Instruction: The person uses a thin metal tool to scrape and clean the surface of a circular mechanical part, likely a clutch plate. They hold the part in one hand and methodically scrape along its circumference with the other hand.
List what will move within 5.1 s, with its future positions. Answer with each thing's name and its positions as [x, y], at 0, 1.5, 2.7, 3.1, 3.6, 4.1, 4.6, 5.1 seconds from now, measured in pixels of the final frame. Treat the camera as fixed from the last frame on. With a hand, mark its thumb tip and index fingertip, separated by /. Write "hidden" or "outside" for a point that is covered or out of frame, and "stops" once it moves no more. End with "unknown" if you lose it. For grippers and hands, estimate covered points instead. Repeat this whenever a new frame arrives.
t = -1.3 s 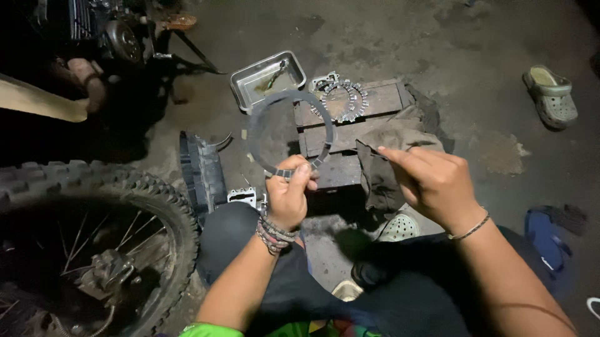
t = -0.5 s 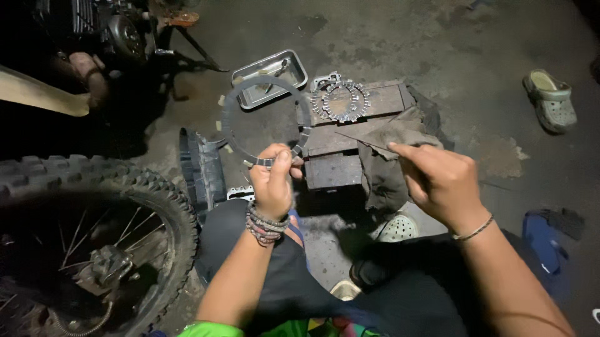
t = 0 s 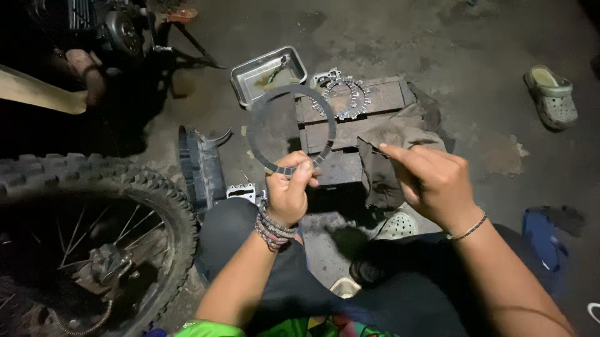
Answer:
dark ring-shaped clutch plate: [292, 129] [293, 128] [289, 129] [297, 130] [320, 140] [281, 125] [296, 129] [276, 124]
thin rusty hacksaw blade: [378, 149] [378, 147] [385, 148] [383, 154] [368, 157] [387, 151] [375, 150] [385, 148]
left hand: [309, 161]/[312, 177] [310, 160]/[316, 175] [307, 162]/[313, 176] [312, 162]/[319, 175] [332, 172]/[336, 186] [300, 156]/[308, 168] [314, 160]/[320, 172] [294, 155]/[306, 165]
right hand: [402, 158]/[384, 151] [402, 156]/[384, 150] [405, 158]/[390, 150] [405, 156]/[389, 152] [391, 159]/[371, 150] [405, 163]/[388, 151] [395, 162]/[381, 154] [414, 157]/[392, 148]

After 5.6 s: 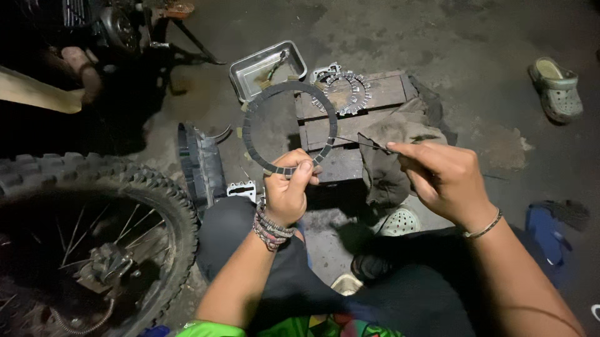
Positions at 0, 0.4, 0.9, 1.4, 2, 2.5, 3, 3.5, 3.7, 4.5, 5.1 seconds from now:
dark ring-shaped clutch plate: [290, 127] [308, 134] [306, 128] [261, 115] [273, 122] [288, 124] [301, 130] [252, 120] [261, 123] [268, 124] [250, 121]
thin rusty hacksaw blade: [386, 150] [379, 149] [381, 149] [391, 142] [369, 154] [359, 149] [355, 149] [368, 150] [365, 149] [356, 151] [368, 154]
left hand: [310, 162]/[317, 177] [325, 165]/[328, 183] [322, 161]/[327, 180] [282, 148]/[293, 163] [297, 150]/[309, 160] [311, 152]/[322, 164] [323, 158]/[331, 171] [280, 148]/[294, 156] [288, 151]/[301, 160] [292, 152]/[305, 162] [276, 148]/[292, 157]
right hand: [407, 157]/[393, 150] [400, 159]/[388, 153] [402, 162]/[389, 153] [410, 156]/[396, 141] [389, 172]/[372, 153] [381, 170]/[365, 151] [374, 164]/[355, 151] [391, 166]/[375, 152] [389, 168]/[370, 153] [378, 170]/[363, 153] [395, 171]/[376, 156]

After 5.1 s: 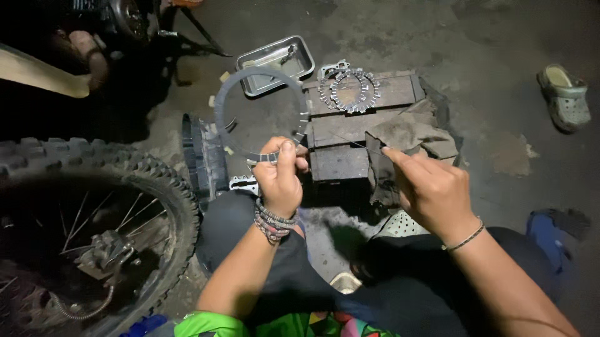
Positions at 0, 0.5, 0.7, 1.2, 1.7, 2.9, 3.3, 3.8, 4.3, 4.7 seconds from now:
dark ring-shaped clutch plate: [262, 113] [279, 117] [279, 117] [281, 120] [271, 119] [279, 120] [278, 118] [280, 118] stops
left hand: [287, 143]/[301, 153] [302, 148]/[315, 160] [302, 148]/[315, 159] [302, 149]/[316, 162] [295, 146]/[307, 158] [300, 149]/[313, 161] [300, 147]/[314, 161] [302, 147]/[316, 159] stops

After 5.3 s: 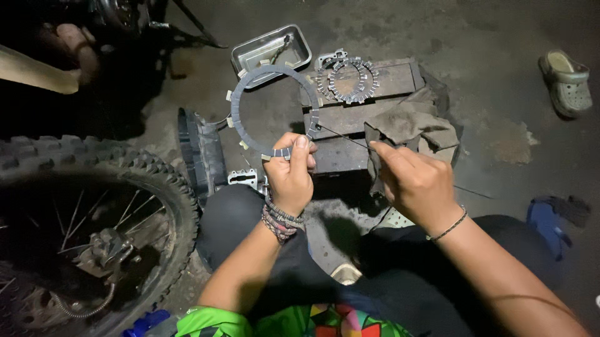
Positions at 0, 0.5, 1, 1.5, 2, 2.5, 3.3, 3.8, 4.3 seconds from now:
dark ring-shaped clutch plate: [275, 110] [279, 107] [283, 105] [282, 106] [283, 110] [289, 110] [281, 108] [279, 110] [274, 107]

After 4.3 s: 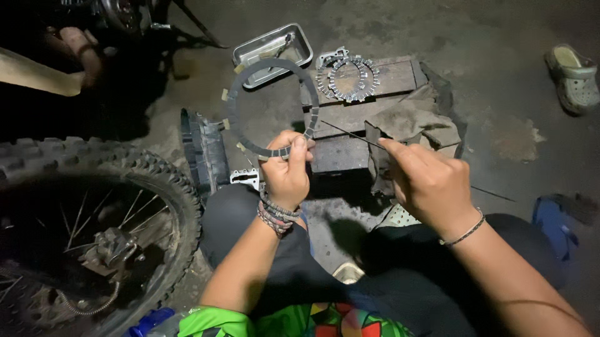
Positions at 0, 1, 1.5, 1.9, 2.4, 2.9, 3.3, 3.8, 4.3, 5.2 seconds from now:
dark ring-shaped clutch plate: [274, 107] [289, 114] [283, 105] [341, 127] [349, 188] [339, 160] [340, 157] [338, 157] [336, 154] [335, 150]
thin rusty hacksaw blade: [378, 146] [379, 150] [399, 131] [394, 129] [381, 162] [380, 149] [350, 147] [338, 150] [333, 147] [342, 140]
left hand: [299, 136]/[312, 149] [309, 140]/[317, 151] [308, 134]/[321, 139] [360, 157]/[370, 158] [363, 170]/[352, 157] [317, 134]/[329, 141] [316, 132]/[327, 139] [316, 135]/[325, 136] [313, 135]/[324, 136] [303, 127]/[315, 133]
right hand: [397, 163]/[382, 145] [404, 168]/[382, 155] [410, 146]/[395, 134] [373, 142]/[369, 134] [370, 176]/[378, 186] [379, 162]/[374, 183] [364, 188]/[354, 140] [356, 191]/[336, 154] [355, 188]/[332, 155] [359, 186]/[345, 145]

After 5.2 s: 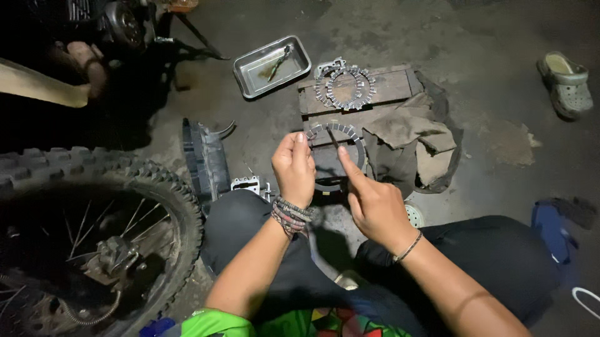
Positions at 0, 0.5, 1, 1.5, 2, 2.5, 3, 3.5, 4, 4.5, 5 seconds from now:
thin rusty hacksaw blade: [337, 147] [330, 149] [330, 150] [325, 150] [323, 151] [320, 151] [320, 152] [319, 153] [326, 151] stops
right hand: [356, 192]/[340, 152] [350, 194]/[331, 155] [350, 193]/[329, 155] [348, 192]/[326, 158] [350, 192]/[324, 160] [348, 187]/[322, 160] [347, 191]/[321, 160] [347, 194]/[320, 162] [347, 196]/[325, 159] stops

